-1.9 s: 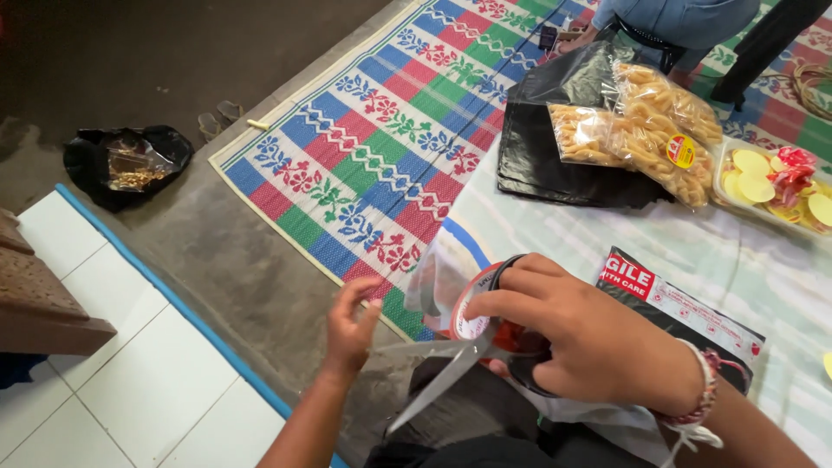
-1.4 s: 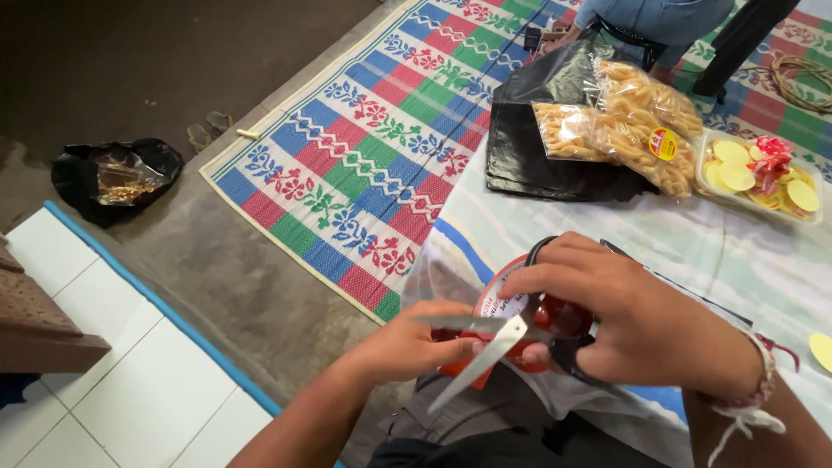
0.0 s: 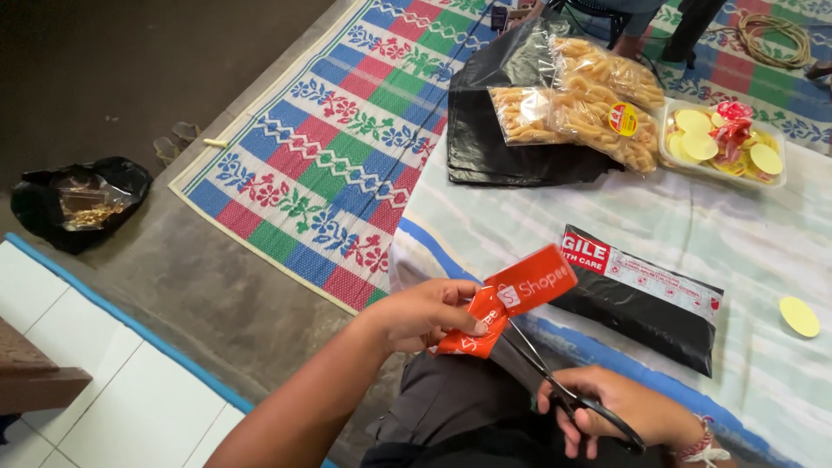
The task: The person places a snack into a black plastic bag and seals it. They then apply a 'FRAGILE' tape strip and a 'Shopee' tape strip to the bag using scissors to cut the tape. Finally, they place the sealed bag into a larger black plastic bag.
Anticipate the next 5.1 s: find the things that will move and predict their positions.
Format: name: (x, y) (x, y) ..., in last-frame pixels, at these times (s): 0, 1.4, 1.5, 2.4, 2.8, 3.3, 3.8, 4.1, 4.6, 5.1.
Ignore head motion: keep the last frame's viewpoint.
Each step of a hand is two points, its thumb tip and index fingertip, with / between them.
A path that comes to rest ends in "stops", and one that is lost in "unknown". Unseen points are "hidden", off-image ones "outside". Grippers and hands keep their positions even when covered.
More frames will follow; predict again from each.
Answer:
black-handled scissors: (556, 387) (528, 365) (528, 366) (550, 377) (677, 236) (632, 221) (668, 209) (675, 218) stops
orange Shopee tape roll: (541, 276) (541, 276) (541, 276) (541, 276) (541, 276) (541, 276) (541, 276) (563, 264) outside outside
orange Shopee tape strip: (473, 328) (467, 343) (467, 344) (455, 353) (403, 366) (307, 437) (393, 428) (466, 423) (497, 390) (621, 369)
left hand: (484, 331)/(497, 310) (473, 352)/(490, 323) (473, 352)/(490, 323) (468, 352)/(501, 300) (410, 372)/(455, 308) outside/(287, 399) (315, 458)/(433, 334) (430, 413)/(520, 329) (473, 328)/(540, 282) (611, 335)/(637, 259)
right hand: (571, 415)/(541, 415) (543, 381)/(516, 400) (543, 383)/(516, 399) (538, 409)/(537, 357) (650, 274)/(685, 250) (644, 242)/(650, 231) (684, 230)/(677, 202) (585, 267)/(539, 225) (806, 243)/outside (679, 301)/(663, 281)

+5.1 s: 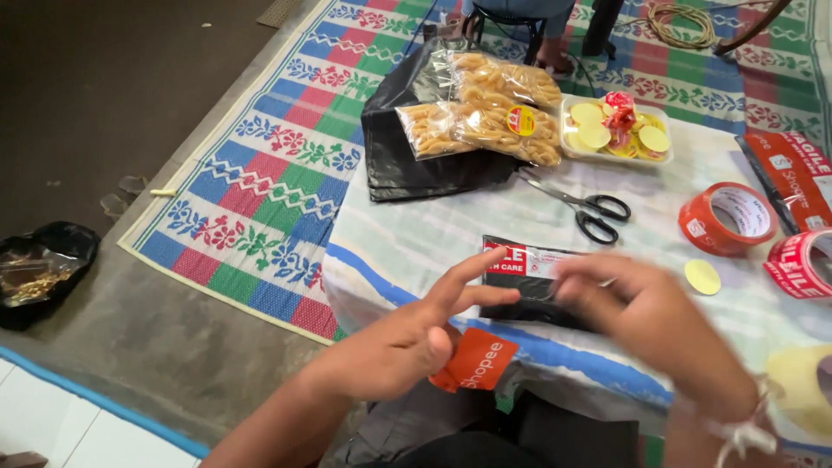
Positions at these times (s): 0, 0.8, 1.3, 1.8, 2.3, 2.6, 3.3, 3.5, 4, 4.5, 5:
orange Shopee tape strip: (473, 361) (462, 414) (629, 334) (626, 364) (557, 307) (557, 309) (555, 306) (555, 306) (554, 306) (552, 307) (547, 308)
left hand: (438, 333)/(497, 255) (449, 322)/(524, 323) (479, 400)/(485, 397) (464, 369)/(458, 381) (440, 268)/(422, 298) (442, 277)/(425, 306) (442, 274)/(426, 306) (442, 273)/(421, 305) (440, 275)/(419, 304) stops
right hand: (566, 285)/(559, 268) (508, 414)/(511, 401) (759, 242)/(762, 241) (797, 337)/(805, 344) (687, 314)/(680, 325) (679, 307)/(671, 326) (678, 304)/(668, 320) (678, 305)/(668, 321) (677, 306)/(669, 320) (674, 307)/(668, 322) (666, 312)/(663, 322)

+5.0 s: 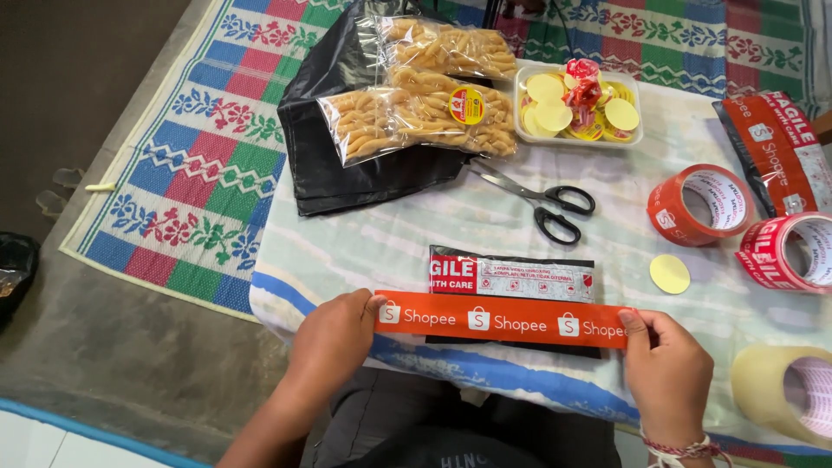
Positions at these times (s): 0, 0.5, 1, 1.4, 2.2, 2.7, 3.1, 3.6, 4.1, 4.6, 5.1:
orange Shopee tape strip: (502, 320) (532, 328) (547, 326) (546, 326) (536, 329) (533, 327) (542, 327) (522, 327) (505, 334) (565, 398) (551, 429)
black package with FRAGILE tape: (512, 299) (512, 299) (512, 299) (512, 299) (512, 299) (512, 299) (512, 299) (512, 299) (546, 314) (618, 383) (615, 401)
left hand: (378, 299)/(358, 330) (377, 288)/(367, 295) (565, 324)/(577, 283) (575, 330)/(566, 269) (564, 333)/(558, 273) (566, 327)/(569, 273) (569, 339)/(561, 271) (477, 277)/(465, 229) (424, 286)/(431, 257) (422, 325)/(443, 272) (475, 377)/(492, 373)
right hand: (629, 314)/(627, 320) (659, 319)/(657, 327) (658, 313)/(656, 325) (646, 315)/(659, 328) (632, 326)/(663, 317) (524, 353)/(559, 281) (535, 356)/(583, 287) (534, 306)/(553, 267) (524, 299)/(553, 285) (595, 384)/(637, 363) (611, 397)/(647, 379)

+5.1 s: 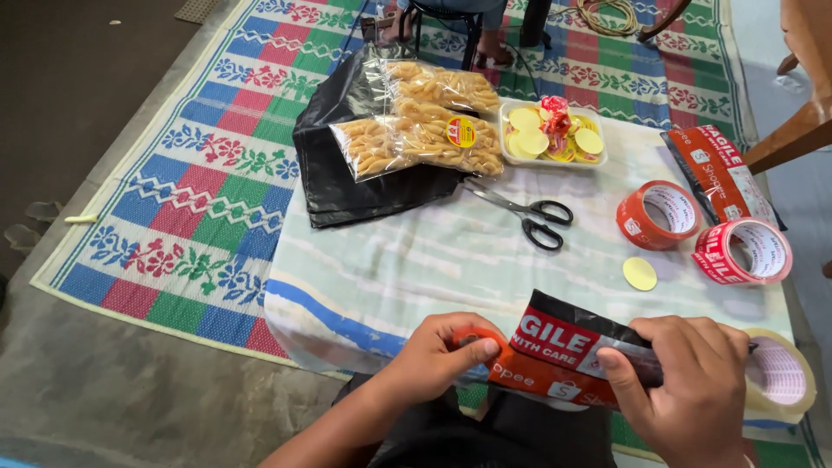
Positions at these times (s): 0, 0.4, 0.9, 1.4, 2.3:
orange Shopee tape strip: (559, 386) (556, 390) (546, 409) (546, 381) (546, 374)
black package with FRAGILE tape: (611, 354) (603, 357) (588, 375) (566, 351) (555, 343)
left hand: (491, 345)/(503, 346) (505, 336)/(514, 347) (547, 382)/(557, 384) (516, 342)/(513, 341) (500, 331)/(509, 328)
right hand: (607, 351)/(635, 337) (599, 355)/(627, 346) (576, 369)/(603, 352) (579, 351)/(616, 305) (650, 323)/(618, 339)

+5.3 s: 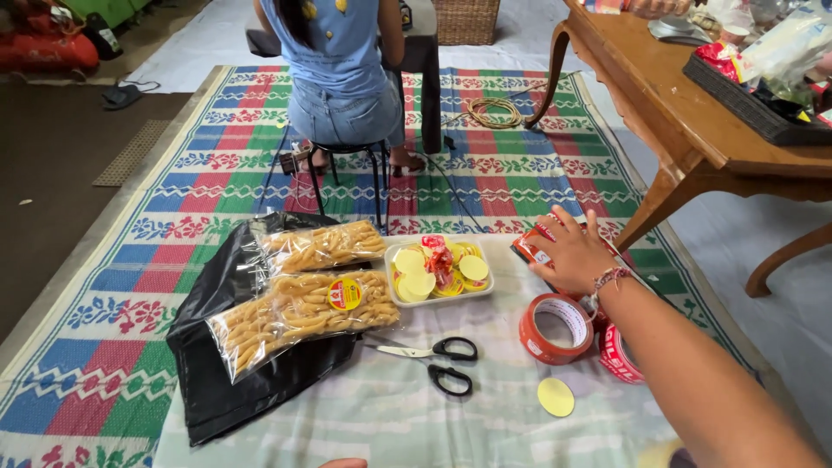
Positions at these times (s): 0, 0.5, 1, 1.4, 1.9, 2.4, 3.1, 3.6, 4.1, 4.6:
orange Shopee tape strip: (529, 251) (552, 271) (554, 280) stops
black plastic bag: (247, 377) (247, 377) (247, 377) (247, 377) (267, 367) (262, 372) (251, 397) outside outside outside
right hand: (530, 262)/(531, 242) (512, 240)/(514, 244) (486, 217)/(489, 204) (405, 457)/(383, 418) unknown

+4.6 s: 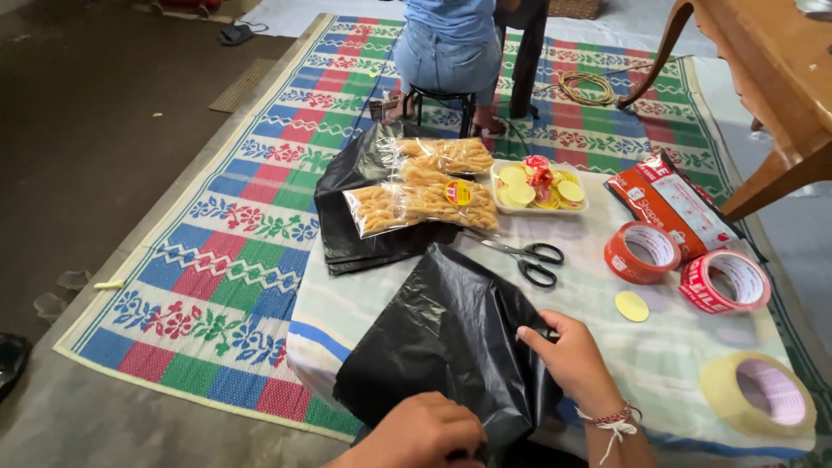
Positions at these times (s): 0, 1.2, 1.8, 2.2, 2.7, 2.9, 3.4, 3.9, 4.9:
black plastic bag: (442, 344) (456, 287) (411, 98) (356, 109) (316, 101) (343, 84) (435, 47) (416, 131) (417, 161)
black plastic bag: (530, 364) (528, 353) (493, 317) (501, 321) stops
clear snack pack with yellow label: (447, 199) (447, 199) (447, 199) (441, 196) (436, 212) (466, 215) (660, 243) (561, 289) (561, 328)
left hand: (484, 462)/(469, 448) (435, 233)/(430, 227) (336, 85)/(337, 95) (287, 96)/(284, 124) (273, 45)/(270, 78) (313, 15)/(320, 43) (349, 56)/(365, 67) (366, 151)/(353, 158) (462, 216)/(454, 179)
right hand: (522, 329)/(520, 324) (599, 312)/(603, 316) (587, 316)/(595, 286) (469, 235)/(465, 190) (454, 218)/(447, 177) (489, 221)/(496, 187) (611, 249)/(656, 224) (567, 290)/(563, 274) (561, 337)/(556, 318)

